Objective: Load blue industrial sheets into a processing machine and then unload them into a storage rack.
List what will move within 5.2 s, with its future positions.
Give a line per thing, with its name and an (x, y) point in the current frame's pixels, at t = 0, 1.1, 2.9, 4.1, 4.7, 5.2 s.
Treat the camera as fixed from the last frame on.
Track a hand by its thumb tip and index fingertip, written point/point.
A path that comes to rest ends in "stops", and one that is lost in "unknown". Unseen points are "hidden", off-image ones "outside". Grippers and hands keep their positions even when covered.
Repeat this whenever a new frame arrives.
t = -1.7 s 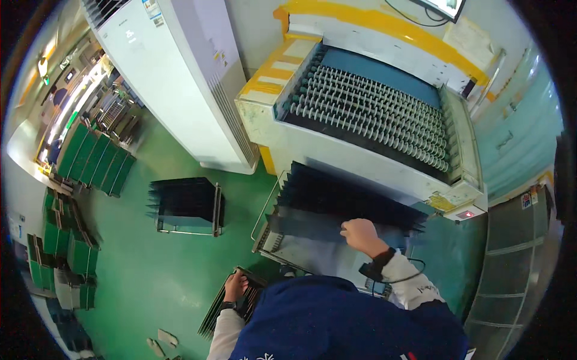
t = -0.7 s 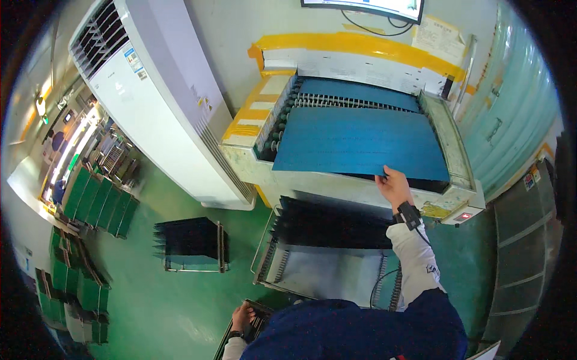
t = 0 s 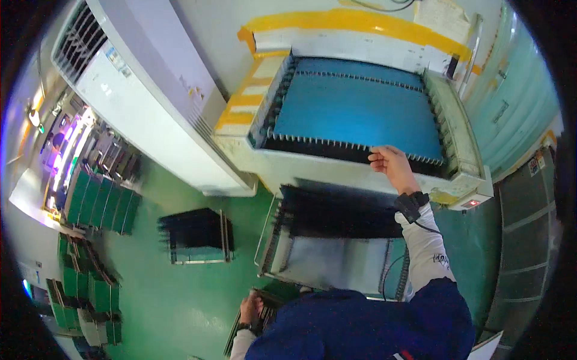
blue rectangular sheet: hidden (336, 230) (336, 231) (337, 237) (329, 251) (342, 200)
left hand: (252, 294)/(256, 297) (260, 298)/(264, 300) (274, 312)/(278, 309) (289, 312)/(293, 307) (285, 305)/(288, 304) (288, 305)/(288, 302)
right hand: (382, 148)/(375, 151) (345, 238)/(349, 236) (347, 234)/(352, 227) (344, 238)/(351, 233) (346, 247)/(349, 244) (389, 224)/(389, 217)

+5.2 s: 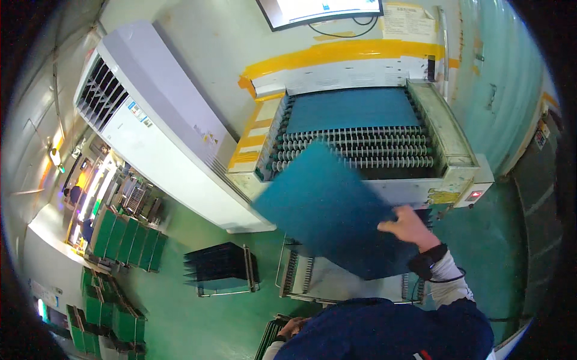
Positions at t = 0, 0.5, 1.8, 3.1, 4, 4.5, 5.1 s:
blue rectangular sheet: (335, 212) (360, 168) (353, 150) (333, 125) stops
right hand: (382, 228)/(383, 222) (376, 202)/(374, 202) (364, 188)/(363, 193) (356, 256)/(352, 244) (358, 261)/(356, 255) (359, 260)/(362, 258) (360, 260)/(364, 258)

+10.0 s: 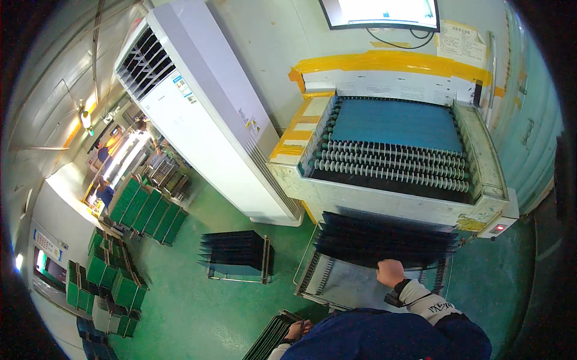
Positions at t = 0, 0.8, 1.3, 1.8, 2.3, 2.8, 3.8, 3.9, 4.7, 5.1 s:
blue rectangular sheet: (379, 263) (377, 263) (378, 262) (377, 262) (374, 263) (376, 263) (375, 261) (375, 262) (397, 169) (393, 160)
left hand: (310, 321)/(310, 324) (307, 322)/(309, 324) (307, 324)/(312, 326) (310, 321)/(311, 323) (309, 321)/(308, 324) (308, 320)/(309, 324) (306, 319)/(307, 322) (305, 318)/(307, 321) (304, 315)/(305, 317) (299, 317)/(301, 320)
right hand: (379, 272)/(383, 270) (378, 272)/(382, 270) (378, 272)/(383, 270) (379, 272)/(383, 270) (378, 272)/(382, 270) (378, 272)/(382, 270) (378, 263)/(381, 261) (378, 264)/(381, 262) (433, 205)/(432, 202) (404, 188)/(405, 190)

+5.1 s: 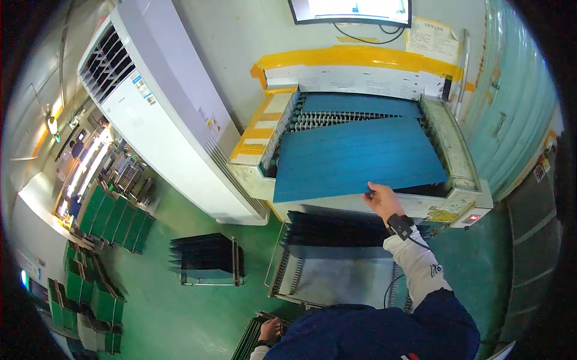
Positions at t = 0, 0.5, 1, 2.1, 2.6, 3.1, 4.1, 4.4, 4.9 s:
blue rectangular sheet: (359, 157) (361, 144) (358, 121) stops
right hand: (371, 183)/(372, 186) (371, 168)/(368, 169) (356, 214)/(354, 220) (355, 254)/(358, 251) stops

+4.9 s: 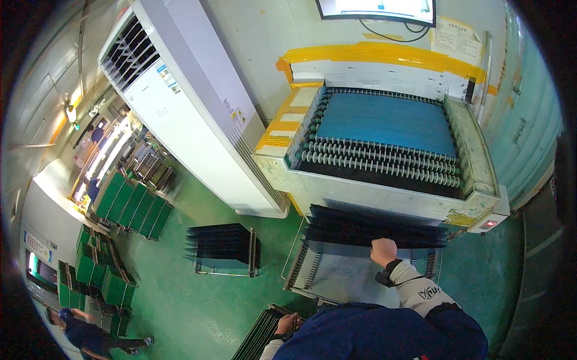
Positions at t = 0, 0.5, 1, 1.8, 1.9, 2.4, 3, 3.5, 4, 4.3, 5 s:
blue rectangular sheet: (371, 248) (370, 249) (369, 249) (370, 248) (370, 248) (370, 248) (368, 249) (363, 263) (366, 186) (373, 180) (382, 162)

